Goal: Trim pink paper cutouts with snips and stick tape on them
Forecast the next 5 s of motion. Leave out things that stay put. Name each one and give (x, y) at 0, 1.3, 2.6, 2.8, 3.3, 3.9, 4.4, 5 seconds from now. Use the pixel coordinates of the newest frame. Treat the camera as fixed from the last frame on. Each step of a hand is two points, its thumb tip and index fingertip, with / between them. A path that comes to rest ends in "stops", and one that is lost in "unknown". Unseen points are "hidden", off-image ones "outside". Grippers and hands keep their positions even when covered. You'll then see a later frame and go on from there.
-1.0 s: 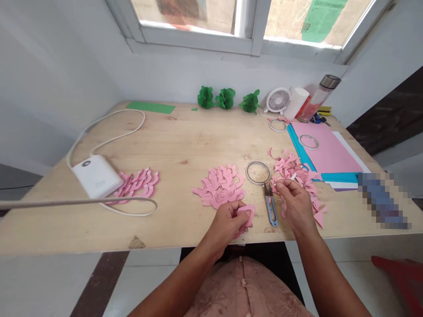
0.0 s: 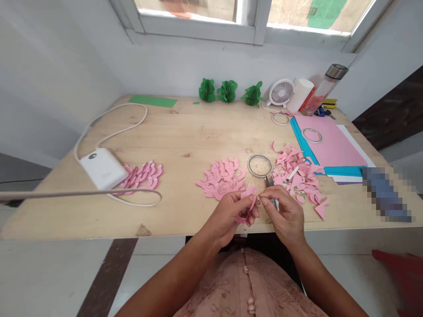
wavy pink paper cutout: (250, 201) (252, 203) (252, 199) (252, 200) (254, 196) (253, 189) (253, 192) (253, 194)
left hand: (258, 197)/(259, 209) (256, 206)/(254, 211) (252, 195)/(253, 193) (255, 196)/(254, 192) (256, 206)/(253, 208) (254, 198)/(253, 202) (253, 202)/(253, 205) (253, 204)/(251, 208)
right hand: (264, 199)/(259, 201) (265, 202)/(260, 202) (255, 204)/(254, 204) (257, 200)/(256, 202) (261, 191)/(261, 192) (256, 199)/(256, 201) (256, 199)/(255, 201) (256, 202)/(256, 204)

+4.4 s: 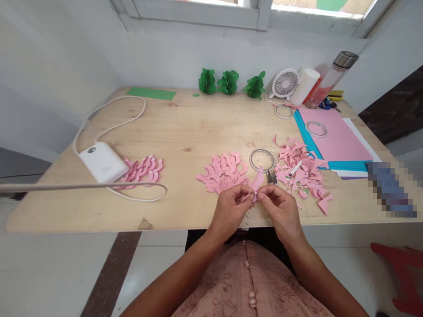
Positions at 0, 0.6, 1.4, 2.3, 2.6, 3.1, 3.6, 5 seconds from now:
left hand: (256, 197)/(256, 200) (255, 199)/(254, 203) (256, 201)/(253, 206) (256, 199)/(251, 204) (259, 205)/(256, 204) (254, 198)/(252, 199) (250, 199)/(249, 197) (146, 178)/(144, 179)
right hand: (258, 194)/(257, 196) (259, 197)/(258, 199) (258, 198)/(257, 201) (258, 197)/(256, 199) (258, 197)/(261, 201) (267, 189)/(260, 197) (261, 191)/(257, 200) (266, 197)/(262, 195)

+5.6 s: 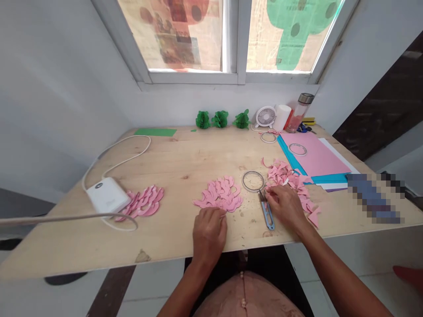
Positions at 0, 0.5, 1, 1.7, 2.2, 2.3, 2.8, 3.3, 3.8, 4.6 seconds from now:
blue-handled thread snips: (266, 210) (266, 199) (270, 201) (270, 203) (270, 202) (272, 200) (261, 211) (254, 209) stops
left hand: (222, 219)/(226, 218) (248, 207)/(253, 206) (261, 193)/(263, 194) (259, 193)/(262, 196) (258, 197)/(261, 200) (258, 197)/(261, 199) (252, 205)/(252, 211) (246, 215)/(247, 219) (249, 222)/(247, 228) (245, 227)/(248, 232)
right hand: (269, 194)/(268, 195) (265, 201)/(267, 197) (267, 201)/(268, 200) (267, 201)/(268, 201) (268, 202)/(268, 201) (271, 201)/(268, 199) (263, 204)/(262, 204) (252, 215)/(247, 215) (254, 222)/(248, 223) (253, 225)/(249, 229)

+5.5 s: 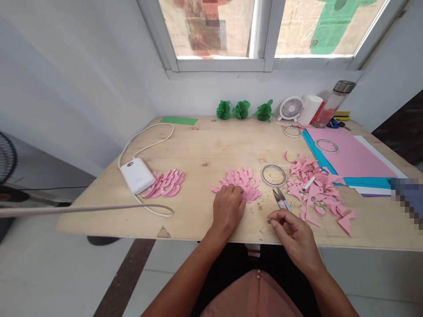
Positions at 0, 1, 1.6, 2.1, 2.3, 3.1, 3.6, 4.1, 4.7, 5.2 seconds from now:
wavy pink paper cutout: hidden (253, 219) (258, 226) (253, 226) stops
left hand: (240, 199)/(243, 196) (254, 216)/(253, 219) (263, 224)/(259, 220) (261, 217)/(257, 219) (261, 216)/(257, 219) (262, 216)/(261, 222) (262, 215)/(261, 224) (255, 207)/(253, 216) (235, 195)/(237, 188) (231, 195)/(234, 194)
right hand: (273, 221)/(269, 223) (267, 214)/(264, 216) (265, 215)/(262, 215) (265, 214)/(262, 213) (265, 214)/(261, 213) (264, 215)/(259, 213) (263, 214)/(260, 213) (264, 212)/(262, 210) (267, 211)/(265, 208) (264, 212)/(262, 210)

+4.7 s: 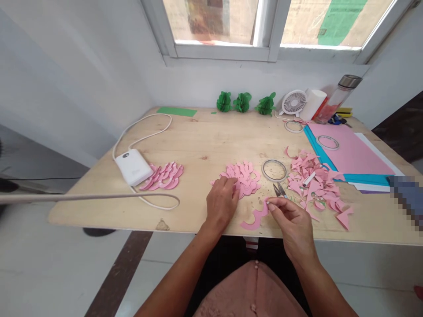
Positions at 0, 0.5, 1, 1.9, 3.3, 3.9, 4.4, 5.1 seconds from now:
wavy pink paper cutout: (256, 217) (255, 219) (254, 218) (252, 230) (253, 222) (253, 226) stops
wavy pink paper cutout: hidden hidden (249, 223) (250, 232) (252, 225) (251, 228) stops
left hand: (235, 189)/(238, 182) (231, 189)/(234, 188) (248, 213)/(253, 210) (253, 213)/(254, 214) (261, 208)/(258, 212) stops
right hand: (269, 205)/(267, 202) (266, 207)/(263, 204) (260, 209)/(256, 208) (257, 212)/(254, 212) (267, 207)/(265, 201) (266, 211)/(260, 211) stops

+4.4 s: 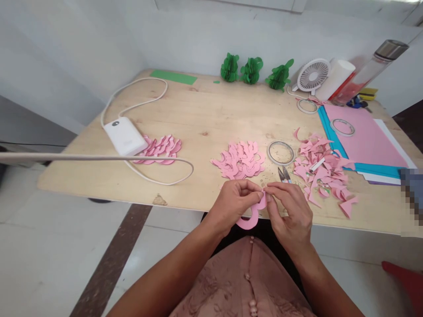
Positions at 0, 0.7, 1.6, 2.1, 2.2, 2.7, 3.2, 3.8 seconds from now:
wavy pink paper cutout: (254, 213) (255, 210) (254, 214) (260, 200) (260, 200) (256, 208) (256, 207) (254, 202)
wavy pink paper cutout: (252, 216) (253, 213) (252, 216) (253, 214) (253, 213) (254, 211) (253, 211) (252, 206)

